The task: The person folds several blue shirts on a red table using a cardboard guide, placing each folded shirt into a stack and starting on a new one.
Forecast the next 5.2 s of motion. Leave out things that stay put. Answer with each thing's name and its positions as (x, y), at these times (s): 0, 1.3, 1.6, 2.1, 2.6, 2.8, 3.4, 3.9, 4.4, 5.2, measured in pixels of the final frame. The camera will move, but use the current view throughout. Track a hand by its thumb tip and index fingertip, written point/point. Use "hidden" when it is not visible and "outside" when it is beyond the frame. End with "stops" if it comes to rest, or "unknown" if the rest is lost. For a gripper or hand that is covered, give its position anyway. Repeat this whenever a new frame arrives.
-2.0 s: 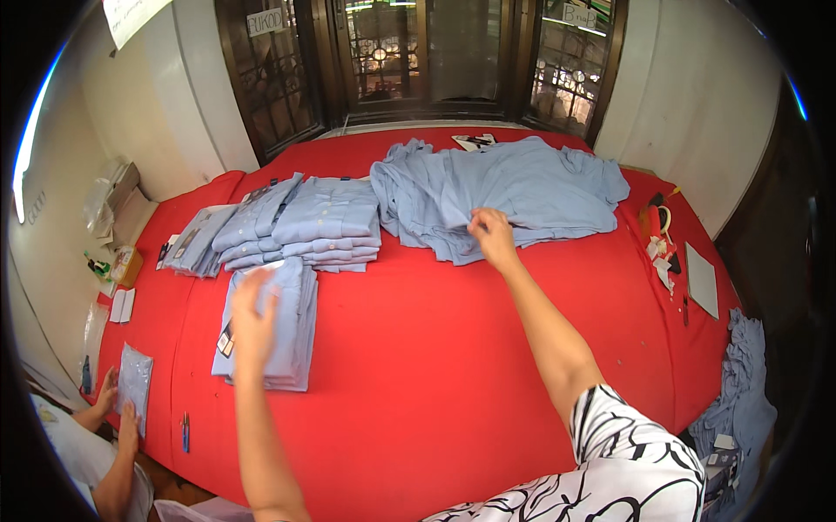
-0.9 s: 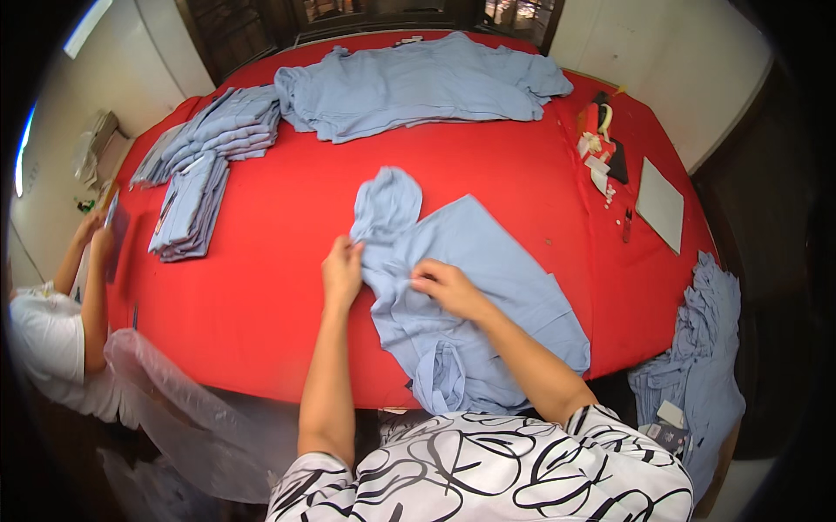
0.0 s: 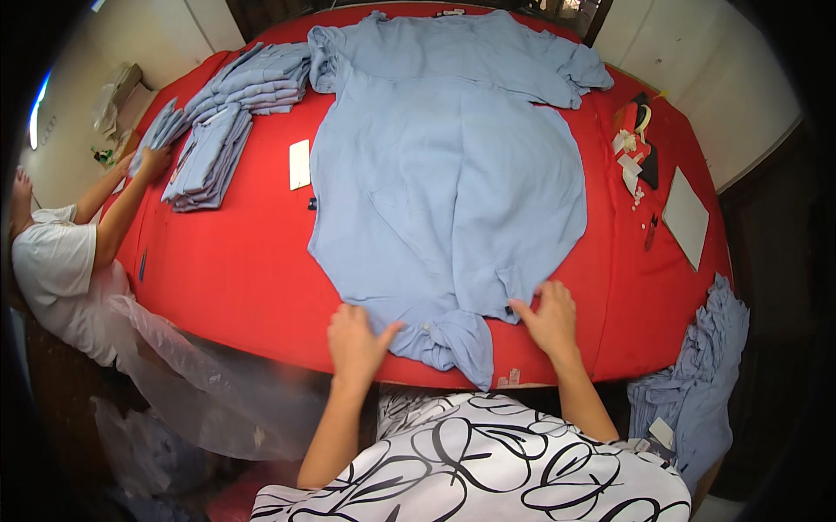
light blue shirt with hang tag: (447, 215) (445, 264) (447, 265) (443, 256) (438, 253) (440, 251) (449, 241) (460, 228) (431, 236) (439, 264)
cardboard folding guide: (686, 218) (686, 218) (686, 218) (686, 218) (686, 218) (686, 218) (686, 218) (705, 223) (685, 213) (349, 256)
left hand: (386, 319)/(364, 323) (396, 360)/(401, 330) (454, 338)/(459, 303) (391, 310)/(381, 277) (329, 219)/(330, 206) (347, 163)/(342, 146) (338, 150)/(320, 133) (328, 193)/(315, 172) (318, 254)/(295, 233) (272, 292)/(267, 294)
right hand: (521, 299)/(541, 293) (462, 397)/(467, 382) (458, 386)/(464, 383) (554, 374)/(560, 374) (567, 270)/(578, 248) (528, 169)/(536, 148) (561, 133)/(564, 128) (698, 191)/(717, 200) (666, 210)/(674, 209) (403, 208)/(392, 196)

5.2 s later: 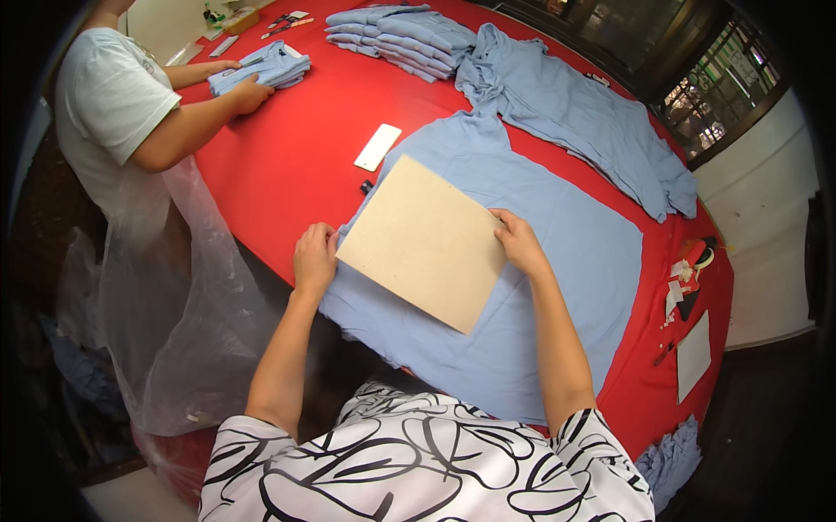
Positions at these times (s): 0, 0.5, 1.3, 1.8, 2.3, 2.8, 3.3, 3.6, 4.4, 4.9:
light blue shirt with hang tag: (503, 294) (486, 282) (492, 291) (492, 284) (495, 278) (501, 273) (484, 270) (486, 280) (486, 307) (474, 299)
cardboard folding guide: (423, 243) (419, 228) (423, 230) (421, 228) (421, 228) (427, 226) (413, 277) (421, 279) stops
left hand: (335, 235)/(327, 234) (323, 228)/(320, 228) (420, 248)/(409, 207) (414, 246)/(404, 207) (414, 245)/(405, 208) (418, 239)/(413, 202) (404, 237)/(388, 196) (389, 221)/(387, 185) (385, 233)/(399, 215) (383, 240)/(392, 223)
right hand: (497, 229)/(491, 213) (485, 205)/(477, 192) (517, 226)/(523, 207) (587, 366)/(607, 360) (580, 353)/(602, 344) (496, 135)/(508, 126) (406, 194)/(400, 171) (398, 216)/(390, 195) (614, 361)/(627, 343) (536, 262)/(540, 240)

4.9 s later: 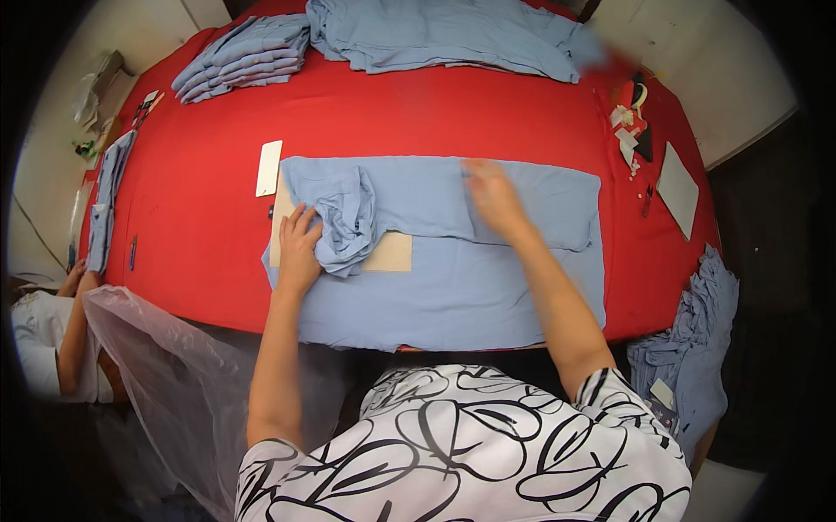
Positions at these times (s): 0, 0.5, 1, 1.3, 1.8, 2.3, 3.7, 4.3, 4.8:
light blue shirt with hang tag: (438, 248) (440, 231) (435, 248) (433, 236) (440, 221) (440, 212) (398, 210) (409, 209) (410, 206)
cardboard folding guide: (379, 252) (393, 247) (338, 255) (311, 253) (280, 198) (272, 173) (268, 201) stops
left hand: (323, 246)/(322, 226) (326, 241)/(321, 220) (340, 248)/(316, 217) (318, 216)/(312, 218) (310, 205)/(300, 200) (285, 189)/(279, 183) (366, 217)/(361, 189) (348, 213)/(337, 191) (302, 188)/(296, 180)
right hand: (472, 183)/(464, 161) (399, 324)/(375, 317) (399, 357)/(376, 342) (355, 305)/(350, 303) (530, 320)/(540, 308) (600, 191)/(602, 190) (372, 75)/(387, 63) (448, 213)/(433, 204) (427, 217)/(422, 187)

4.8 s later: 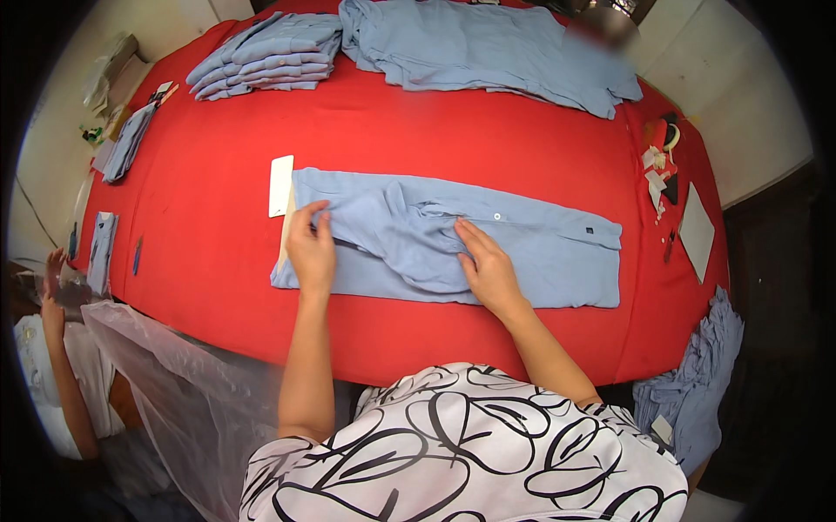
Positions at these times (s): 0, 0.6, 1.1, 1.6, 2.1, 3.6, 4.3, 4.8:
light blue shirt with hang tag: (441, 241) (460, 247) (430, 242) (415, 237) (416, 237) (418, 240) (480, 225) (481, 222)
cardboard folding guide: (286, 228) (286, 228) (286, 228) (286, 228) (286, 228) (346, 249) (484, 288) (484, 288)
left hand: (329, 214)/(322, 204) (449, 256)/(438, 210) (480, 248)/(479, 210) (453, 212)/(448, 181) (454, 229)/(462, 203) (381, 265)/(368, 271) (474, 327)/(465, 298) (438, 267)/(425, 264)
right hand: (460, 256)/(458, 224) (586, 260)/(608, 253) (553, 243)/(565, 227) (449, 281)/(449, 268) (512, 237)/(520, 212) (462, 204)/(478, 163) (456, 240)/(457, 191) (541, 233)/(552, 215)

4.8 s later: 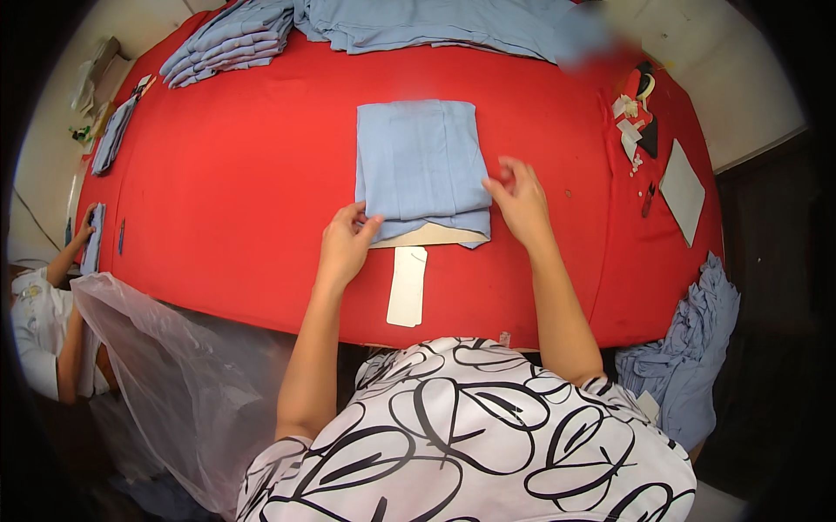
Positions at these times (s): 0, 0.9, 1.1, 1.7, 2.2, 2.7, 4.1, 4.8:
thread snips: (648, 200) (648, 200) (648, 200) (648, 200) (648, 200) (648, 200) (451, 161) (589, 130)
left hand: (376, 215)/(366, 214) (386, 214)/(370, 230) (384, 217)/(360, 240) (377, 230)/(355, 218) (390, 207)/(386, 184) (408, 158)/(401, 161) (414, 170)/(409, 169) (263, 228)/(262, 253)
right hand: (488, 179)/(504, 162) (472, 214)/(488, 221) (470, 220)/(488, 226) (474, 232)/(490, 202) (465, 249)/(471, 233) (465, 250)/(471, 238) (444, 170)/(444, 154) (583, 128)/(595, 124)

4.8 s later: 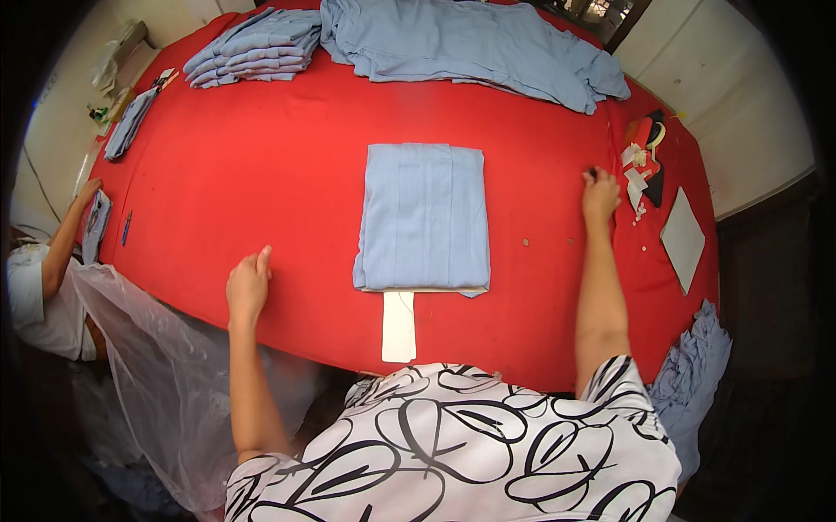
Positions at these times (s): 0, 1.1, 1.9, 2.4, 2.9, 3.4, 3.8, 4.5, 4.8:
light blue shirt with hang tag: (422, 218) (427, 218) (417, 239) stops
cardboard folding guide: (428, 290) (434, 282) (400, 158) (433, 164) (394, 160) (421, 163) stops
left hand: (267, 249)/(264, 273) (367, 258)/(375, 250) (368, 155)/(377, 154) (428, 173)/(423, 157) (458, 172)/(448, 165) (382, 168)/(386, 157) (386, 168)/(387, 160) (386, 158)/(385, 157) (386, 159)/(384, 158)
right hand: (586, 173)/(598, 169) (497, 282)/(492, 268) (429, 160)/(436, 152) (477, 170)/(479, 168) (478, 177)/(486, 178) (474, 187)/(479, 172) (398, 242)/(417, 213) (403, 238)/(423, 204) (444, 220)/(443, 194)

